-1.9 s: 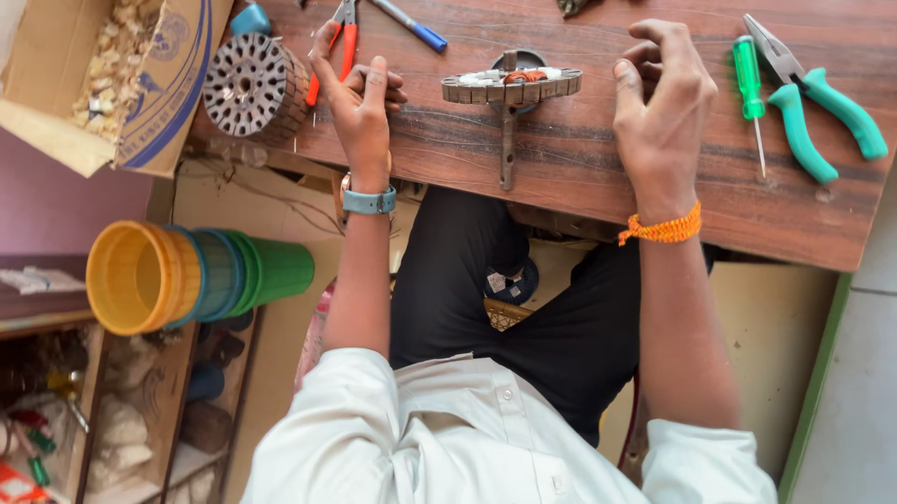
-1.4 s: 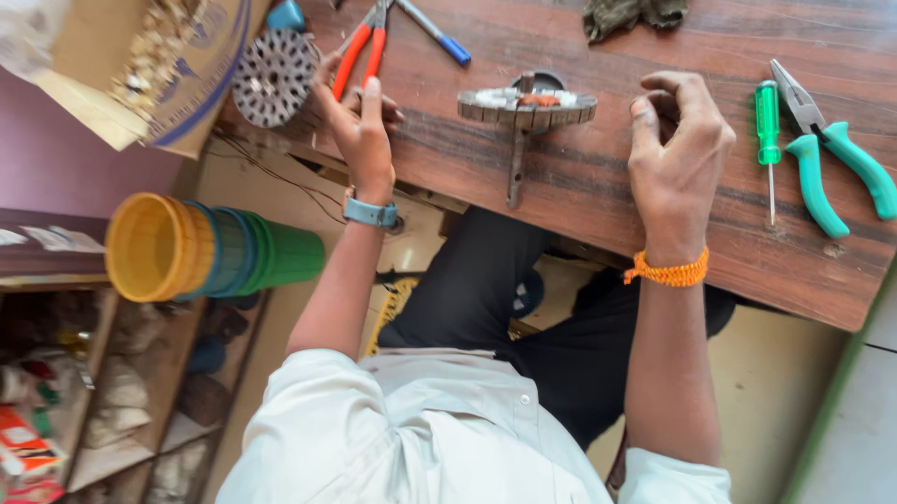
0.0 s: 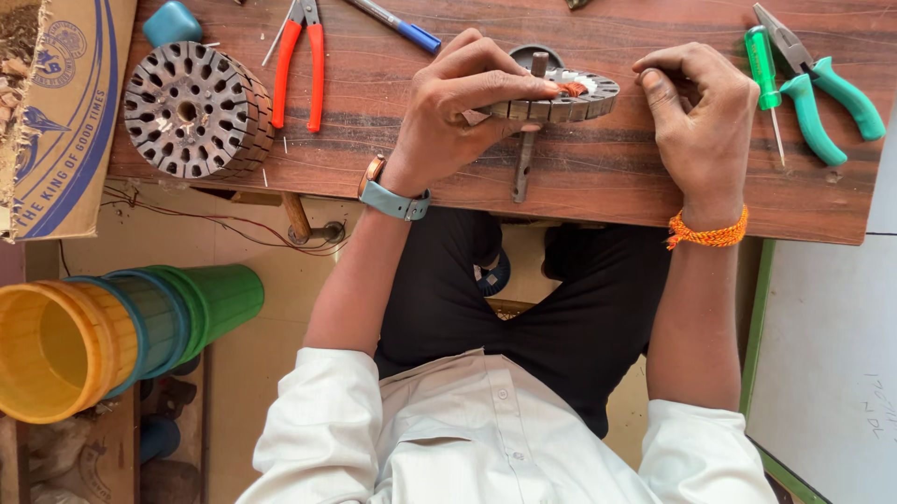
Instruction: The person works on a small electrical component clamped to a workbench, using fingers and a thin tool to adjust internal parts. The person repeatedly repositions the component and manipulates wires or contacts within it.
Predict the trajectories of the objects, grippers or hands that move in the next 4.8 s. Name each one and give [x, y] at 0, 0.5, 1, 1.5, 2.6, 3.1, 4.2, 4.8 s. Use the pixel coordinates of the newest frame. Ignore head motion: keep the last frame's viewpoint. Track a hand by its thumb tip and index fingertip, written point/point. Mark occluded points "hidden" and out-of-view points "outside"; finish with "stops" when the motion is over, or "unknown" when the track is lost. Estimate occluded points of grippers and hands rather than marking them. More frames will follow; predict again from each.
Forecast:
left hand: [534, 123]/[550, 87] [541, 131]/[543, 67] [513, 137]/[543, 133] [511, 142]/[543, 135] [543, 128]/[532, 128] [558, 124]/[554, 66] [543, 161]/[547, 153] [534, 129]/[519, 139]
right hand: [653, 75]/[644, 72] [651, 70]/[643, 66] [556, 151]/[558, 126] [515, 157]/[526, 149] [548, 54]/[550, 49] [576, 35]/[592, 25] [558, 174]/[554, 166] [560, 79]/[564, 86]

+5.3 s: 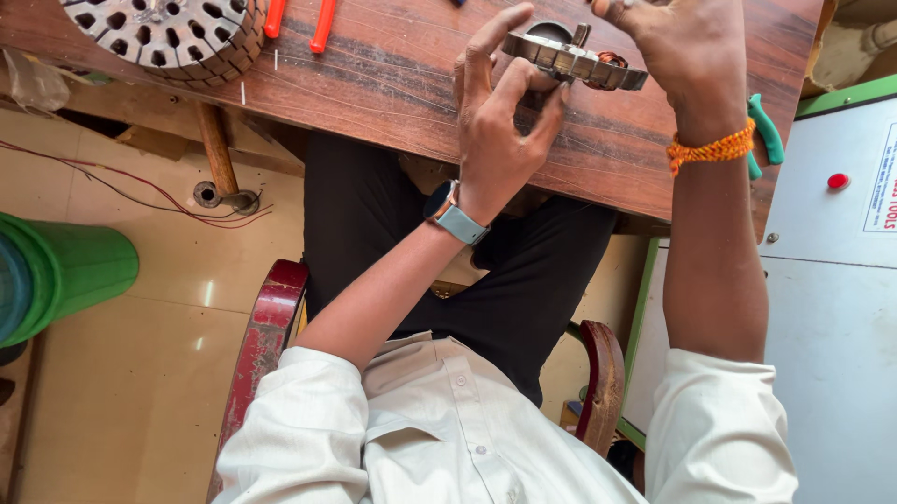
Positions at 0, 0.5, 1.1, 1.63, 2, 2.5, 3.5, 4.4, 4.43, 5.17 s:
thin copper wire: hidden hidden hidden [645, 54] [630, 74] [622, 77] hidden hidden hidden hidden
left hand: [566, 93]/[549, 92] [576, 84]/[570, 38] [575, 78]/[588, 37] [579, 80]/[601, 28] [581, 87]/[596, 43] [585, 92]/[596, 47] [564, 100]/[553, 93] [573, 100]/[559, 91] [574, 99]/[559, 90] [562, 78]/[542, 76]

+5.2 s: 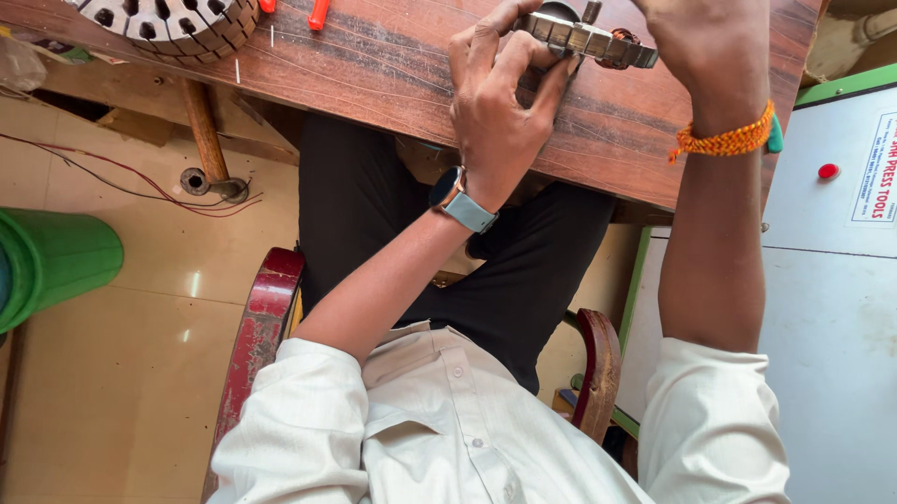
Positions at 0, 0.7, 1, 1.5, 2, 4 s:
slotted metal stator with shaft and copper coil: [583, 41] [591, 48] [582, 46] [580, 46] [594, 49] [602, 55]
left hand: [569, 60]/[549, 58] [582, 68]/[605, 16] [581, 67]/[616, 11] [586, 69]/[615, 21] [554, 106]/[560, 93] [561, 77]/[591, 38]

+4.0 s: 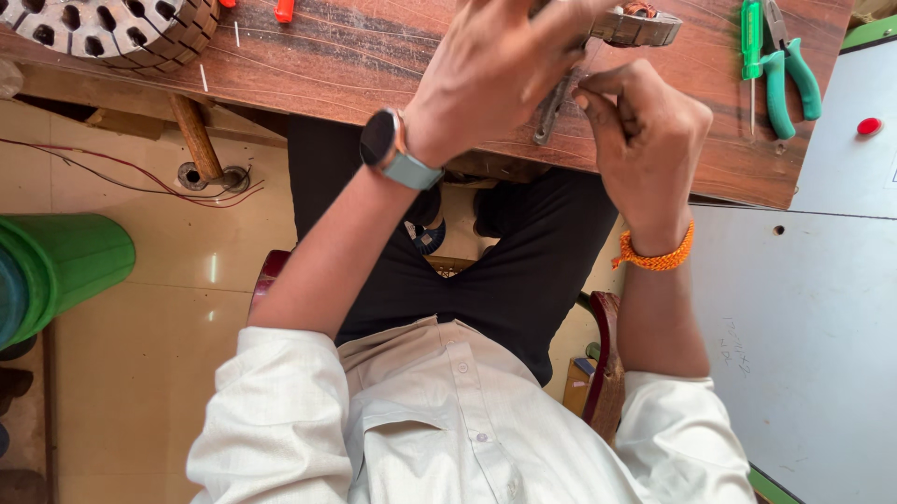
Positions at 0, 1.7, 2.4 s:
left hand: [565, 54]/[597, 9] [585, 49]/[589, 4] [565, 61]/[572, 30]
right hand: [593, 86]/[594, 93] [728, 25]/[734, 31] [585, 97]/[590, 100]

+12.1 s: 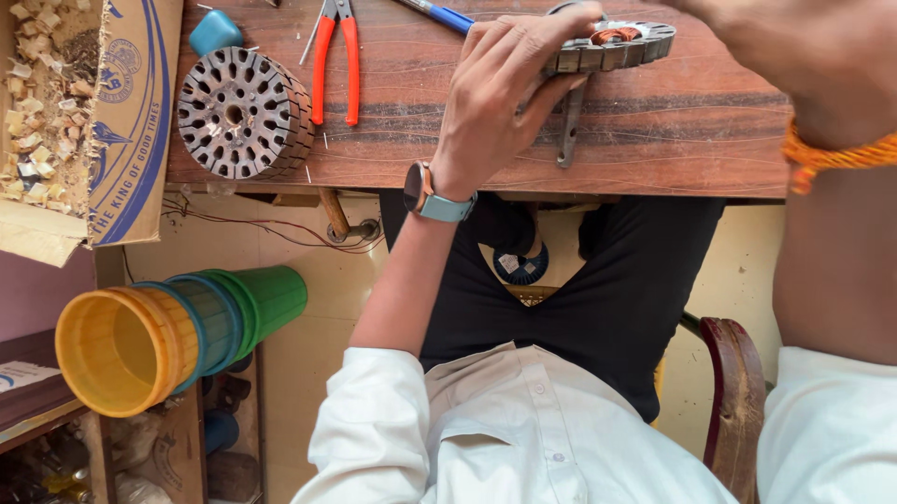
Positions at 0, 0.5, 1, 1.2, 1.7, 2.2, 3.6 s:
slotted metal stator with shaft and copper coil: [594, 50] [576, 52] [585, 57] [585, 58] [581, 61] [595, 56] [566, 56]
left hand: [580, 77]/[578, 17] [578, 83]/[586, 30] [581, 88]/[574, 37] [583, 95]/[574, 45] [575, 99]/[564, 46] [553, 108]/[589, 92] [557, 85]/[549, 96]
right hand: [640, 32]/[642, 23] [615, 67]/[619, 63] [608, 80]/[627, 84] [621, 85]/[635, 83] [645, 81]/[637, 96] [605, 142]/[590, 139] [611, 3]/[611, 9]

